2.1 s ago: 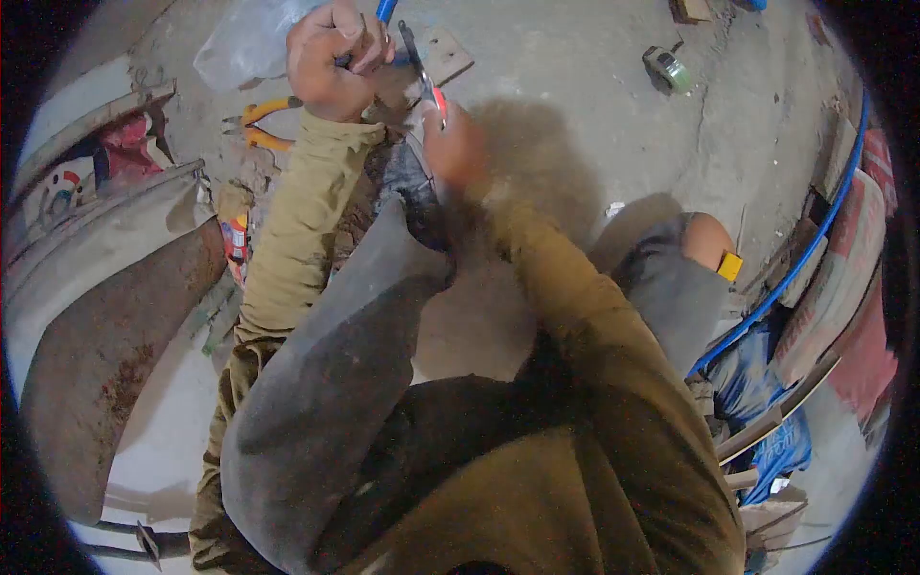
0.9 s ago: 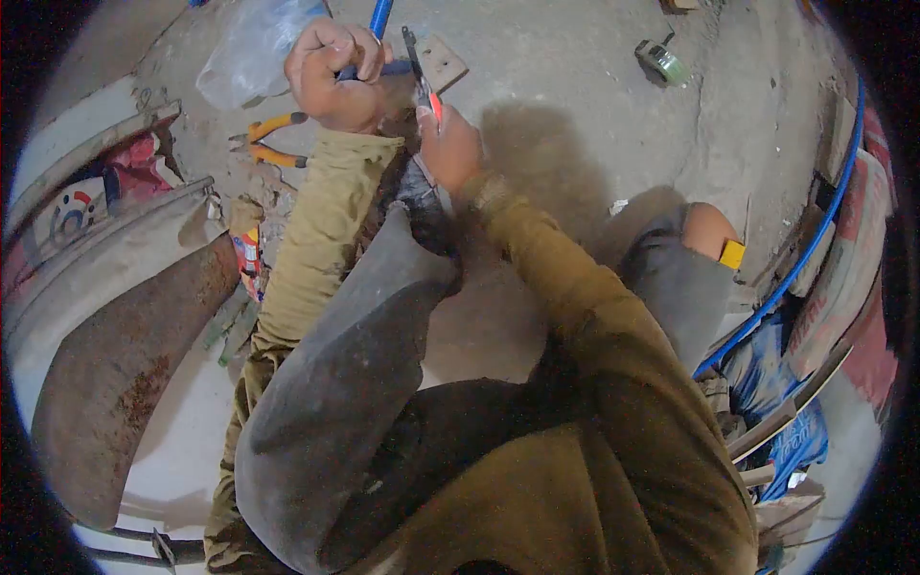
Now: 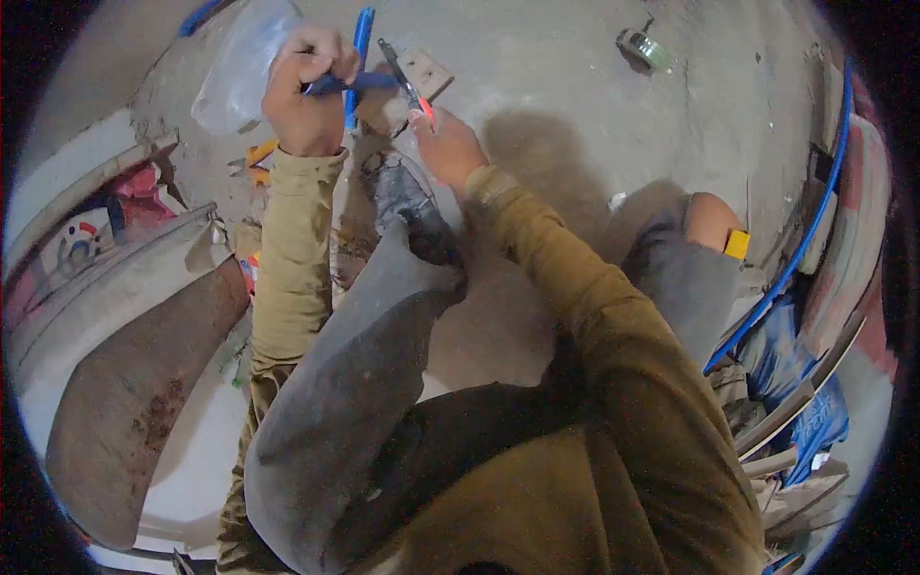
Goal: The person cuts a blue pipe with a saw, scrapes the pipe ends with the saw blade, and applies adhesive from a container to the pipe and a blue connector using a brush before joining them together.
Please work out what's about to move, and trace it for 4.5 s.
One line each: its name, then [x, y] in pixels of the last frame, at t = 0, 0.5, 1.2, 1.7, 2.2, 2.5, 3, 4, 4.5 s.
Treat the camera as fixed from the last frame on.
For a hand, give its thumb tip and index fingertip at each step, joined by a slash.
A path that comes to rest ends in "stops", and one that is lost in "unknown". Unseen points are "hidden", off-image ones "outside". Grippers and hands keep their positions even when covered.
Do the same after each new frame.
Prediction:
red-handled saw: [421, 102] [418, 125] [416, 116] [422, 112] [418, 116] [416, 107] [415, 103] [423, 103] [424, 106]
left hand: [314, 47]/[314, 65] [313, 65]/[317, 76] [306, 66]/[315, 78] [317, 77]/[328, 85] [307, 72]/[319, 80] [311, 74]/[324, 81] [307, 73]/[316, 87] [327, 71]/[337, 77] [333, 70]/[336, 79]
right hand: [414, 116]/[425, 122] [414, 140]/[432, 134] [409, 136]/[433, 132] [416, 132]/[434, 126] [407, 136]/[428, 134] [409, 131]/[431, 131] stops

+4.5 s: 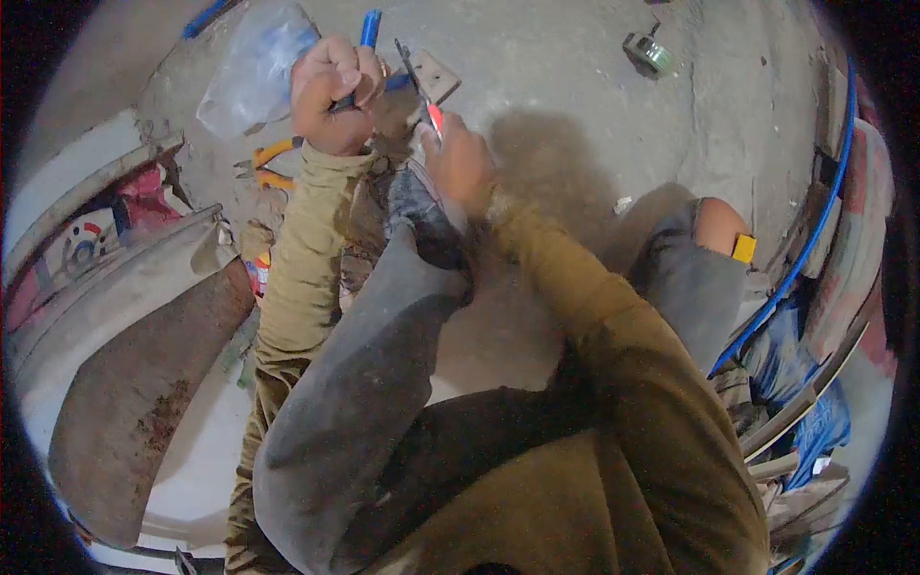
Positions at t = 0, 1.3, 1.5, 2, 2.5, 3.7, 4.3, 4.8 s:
short blue pipe: [352, 98] [352, 77] [354, 77] [348, 79] [356, 81] [364, 87] [362, 83] [337, 75]
left hand: [341, 74]/[344, 84] [313, 52]/[326, 62] [316, 49]/[327, 60] [317, 47]/[328, 66] [335, 68]/[338, 76] [340, 59]/[344, 71] [332, 67]/[342, 76] [301, 51]/[331, 64]

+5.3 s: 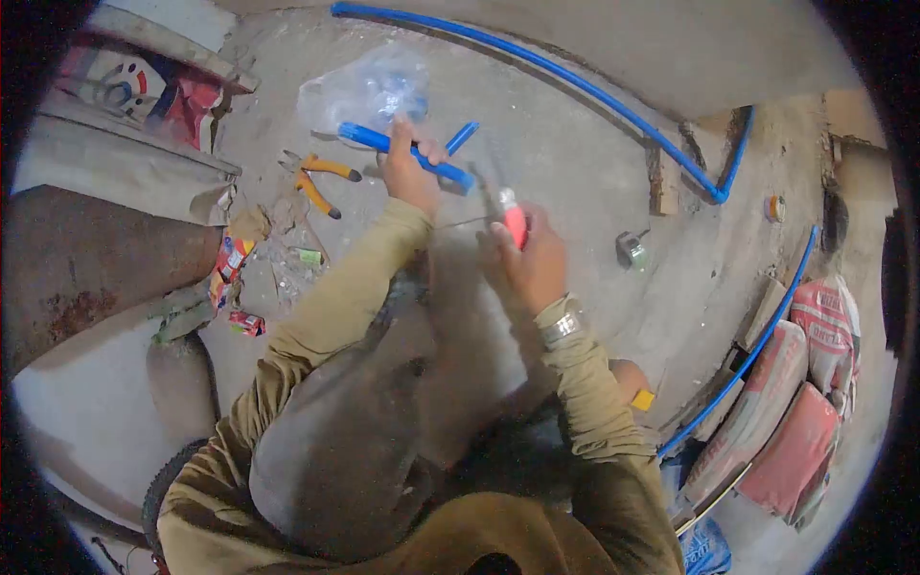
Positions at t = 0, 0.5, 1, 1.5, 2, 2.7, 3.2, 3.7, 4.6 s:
red-handled saw: [513, 218] [502, 230] [472, 264] [472, 252] [536, 208] [561, 190] stops
short blue pipe: [407, 154] [374, 155] [364, 133] [365, 140] [338, 130] [399, 178] [460, 195] [488, 229] [753, 468]
tape measure: [632, 250] [632, 250] [632, 250] [632, 250] [632, 250] [632, 250] [632, 250] [629, 244] [434, 205]
left hand: [401, 117]/[411, 139] [345, 121]/[355, 131] [326, 98]/[350, 101] [329, 104]/[354, 104] [297, 102]/[330, 105] [350, 138]/[385, 162] [465, 167]/[472, 187] [497, 228]/[489, 199] [335, 107]/[320, 98]
right hand: [504, 230]/[518, 214] [496, 239]/[499, 208] [466, 275]/[456, 252] [468, 261]/[470, 234] [518, 215]/[523, 209] [468, 241]/[453, 243] [466, 259]/[464, 264] [620, 245]/[639, 231] [702, 459]/[704, 402]

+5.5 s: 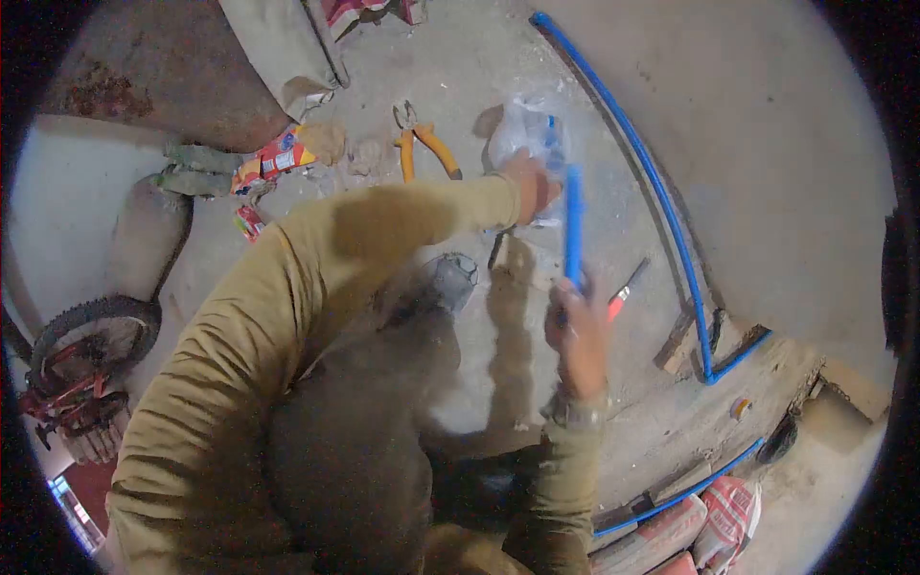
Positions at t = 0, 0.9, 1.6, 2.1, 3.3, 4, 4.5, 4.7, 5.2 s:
short blue pipe: [574, 252] [560, 209] [600, 188] [655, 161] [621, 207] [628, 206] [643, 210] [660, 271] [620, 308]
clear plastic bag of fittings: [529, 148] [531, 159] [521, 154] [558, 153] [529, 130] [543, 148] [547, 155] [534, 148] [520, 127]
left hand: [524, 213]/[533, 198] [513, 129]/[529, 103] [484, 133]/[492, 106] [520, 162]/[531, 158] [564, 181]/[570, 181] [544, 173]/[549, 156] [539, 178]/[539, 167] [527, 149]/[523, 143] [447, 20]/[454, 22]
right hand: [566, 285]/[570, 263] [563, 238]/[574, 218] [570, 202]/[580, 209] [626, 152]/[624, 153] [587, 206]/[579, 210] [592, 205]/[587, 199] [610, 210]/[610, 203] [629, 273]/[627, 262] [615, 323]/[598, 330]

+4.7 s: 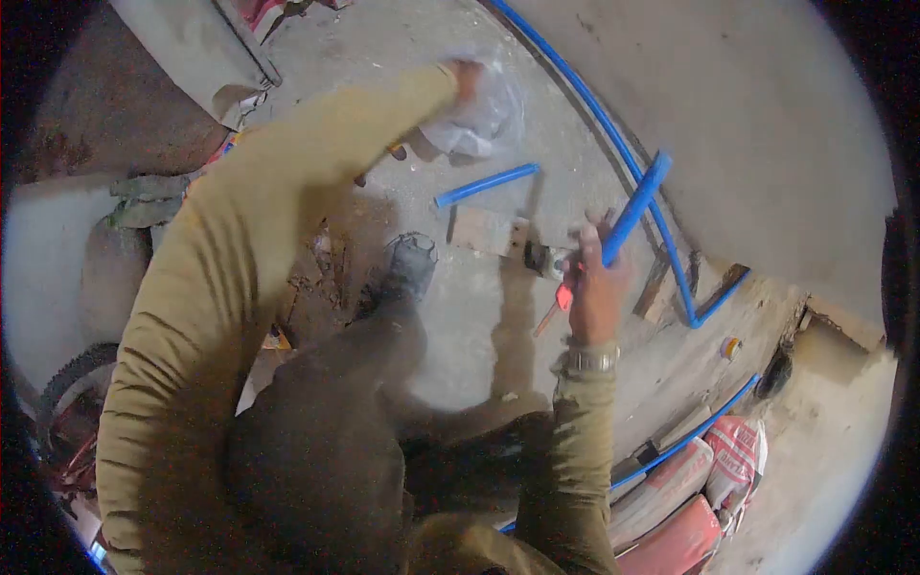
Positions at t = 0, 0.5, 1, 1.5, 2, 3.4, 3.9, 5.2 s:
short blue pipe: [625, 223] [587, 264] [518, 270] [544, 290] [529, 306] [483, 290] [501, 267] [528, 217]
clear plastic bag of fittings: [477, 112] [461, 95] stops
blue elbow connector: hidden outside [444, 124] [490, 282] [482, 291] hidden [471, 270] [471, 270]
blue pipe connector: hidden [333, 32] [413, 138] [477, 268] [484, 281] hidden hidden hidden
left hand: [469, 115]/[465, 109] outside [450, 140]/[441, 131] [496, 283]/[487, 270] [488, 299]/[490, 276] [496, 258]/[479, 268] [480, 296]/[484, 278] [521, 238]/[530, 220]
right hand: [592, 229]/[589, 218] [585, 282]/[568, 291] [530, 301]/[520, 296] [544, 301]/[542, 302] [534, 323]/[535, 314] [487, 312]/[498, 297] [491, 301]/[503, 294] [704, 411]/[706, 413]

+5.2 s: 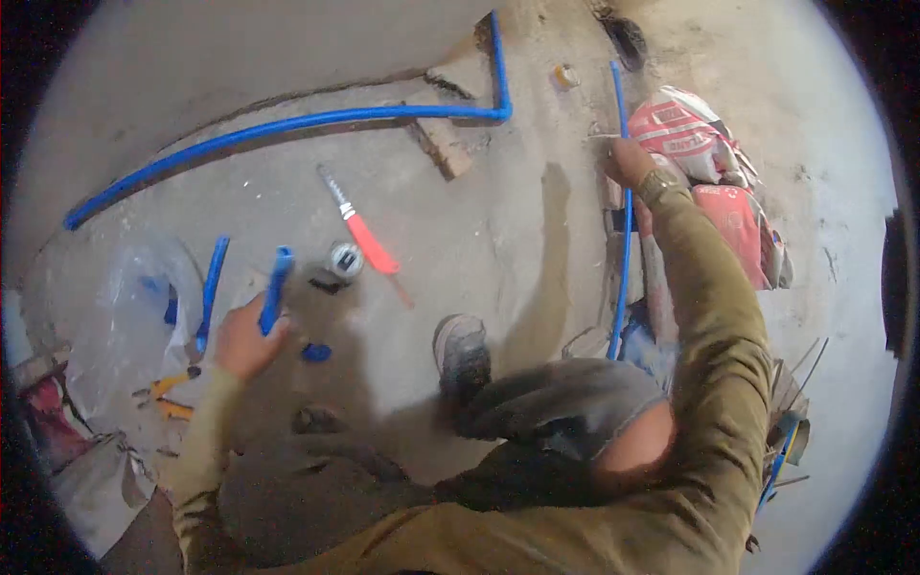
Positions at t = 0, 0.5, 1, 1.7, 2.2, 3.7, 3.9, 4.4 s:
short blue pipe: [273, 295] [244, 455] [267, 400] [290, 333] [291, 345] stops
small adhesive can: [566, 76] [563, 72] [559, 81] [276, 239] [280, 240] [287, 239] stops
thin metal applicator tool: [605, 137] hidden hidden hidden hidden [296, 164] [299, 163] [307, 173]
left hand: [285, 323]/[276, 297] [280, 453]/[269, 446] [290, 423]/[275, 424] [298, 366]/[280, 342] [264, 334]/[258, 328] [292, 266]/[278, 221] [292, 264]/[278, 220] [291, 257]/[282, 211]
right hand: [605, 159]/[610, 157] [549, 74]/[578, 76] [550, 86]/[561, 80] [286, 260]/[269, 206] [305, 225]/[303, 210] [290, 205]/[295, 191] [292, 207]/[298, 194] [299, 198]/[300, 195]

